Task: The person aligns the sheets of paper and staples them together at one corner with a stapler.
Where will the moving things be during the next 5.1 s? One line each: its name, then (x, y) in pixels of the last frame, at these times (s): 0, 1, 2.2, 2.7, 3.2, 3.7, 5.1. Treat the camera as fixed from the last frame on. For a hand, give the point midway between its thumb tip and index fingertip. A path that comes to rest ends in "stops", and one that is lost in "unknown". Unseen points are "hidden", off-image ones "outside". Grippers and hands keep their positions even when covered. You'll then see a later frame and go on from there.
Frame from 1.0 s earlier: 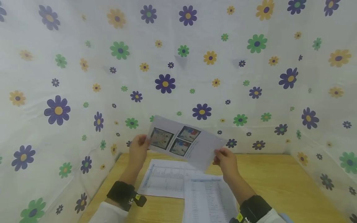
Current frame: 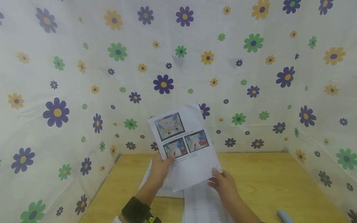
paper sheet with three photos: (185, 147) (207, 179) (208, 197) (209, 200) (210, 200) (210, 201) (194, 204)
left hand: (168, 149) (177, 167) (178, 193) (180, 195) stops
right hand: (205, 165) (217, 165) (222, 190) (224, 196) (226, 194) (224, 194) (179, 165)

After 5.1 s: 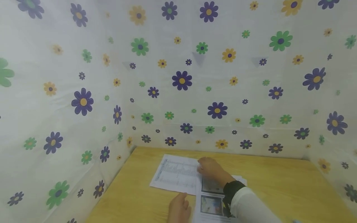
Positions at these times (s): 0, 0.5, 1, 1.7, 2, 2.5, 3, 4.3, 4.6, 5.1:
paper sheet with printed table: (181, 174) (181, 174) (180, 175) (179, 175) (179, 172) (177, 171) (177, 151) (216, 181) (220, 188) (221, 194)
right hand: (192, 163) (187, 166) (187, 166) (185, 166) (185, 156) (184, 150) (191, 141) (230, 171) (234, 178) (236, 187)

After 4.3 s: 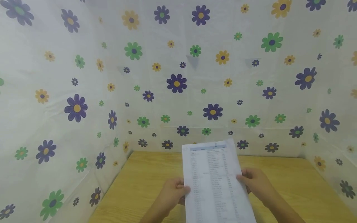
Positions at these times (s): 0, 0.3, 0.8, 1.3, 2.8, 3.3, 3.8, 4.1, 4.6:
paper sheet with printed table: (214, 183) (218, 190) (220, 195) (219, 201) (221, 205) (222, 204) (224, 201) (222, 202) (219, 202)
left hand: (185, 182) (188, 189) (190, 197) (189, 204) (188, 197) unknown
right hand: (227, 172) (231, 179) (234, 189) (234, 197) (238, 197) (236, 196) (234, 195) (233, 195) (229, 194)

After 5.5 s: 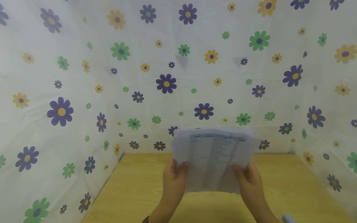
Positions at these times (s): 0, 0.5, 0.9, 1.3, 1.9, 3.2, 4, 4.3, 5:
paper sheet with printed table: (213, 161) (209, 177) (209, 162) (210, 175) (209, 158) (207, 176) (206, 179) (205, 185) (212, 187)
stack of printed papers: (213, 161) (209, 177) (209, 162) (210, 175) (209, 158) (207, 176) (206, 179) (205, 185) (212, 187)
left hand: (181, 156) (182, 168) (180, 156) (181, 162) (180, 157) (178, 171) (175, 169) (174, 169) (184, 192)
right hand: (225, 159) (220, 169) (220, 158) (220, 163) (221, 157) (221, 166) (220, 169) (219, 168) (225, 168)

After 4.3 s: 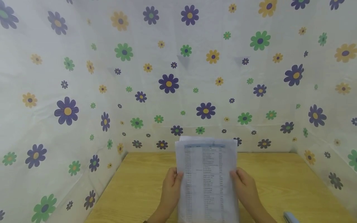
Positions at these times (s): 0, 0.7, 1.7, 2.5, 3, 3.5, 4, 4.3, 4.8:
paper sheet with printed table: (207, 183) (214, 185) (210, 185) (210, 191) (210, 190) (211, 191) (212, 191) (209, 192) (209, 189)
stack of printed papers: (207, 183) (214, 185) (210, 185) (210, 191) (210, 190) (211, 191) (212, 191) (209, 192) (209, 189)
light blue stapler: (291, 218) (291, 218) (291, 218) (268, 212) (255, 208) (252, 204) (242, 198) (240, 196) (237, 197)
left hand: (177, 167) (187, 189) (186, 193) (185, 198) stops
right hand: (221, 166) (226, 167) (223, 188) unknown

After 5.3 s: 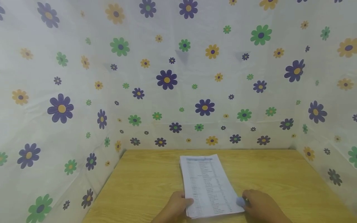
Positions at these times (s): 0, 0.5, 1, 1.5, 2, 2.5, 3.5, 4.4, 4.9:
right hand: (234, 197) (235, 203) (229, 194) (212, 181) (211, 183) unknown

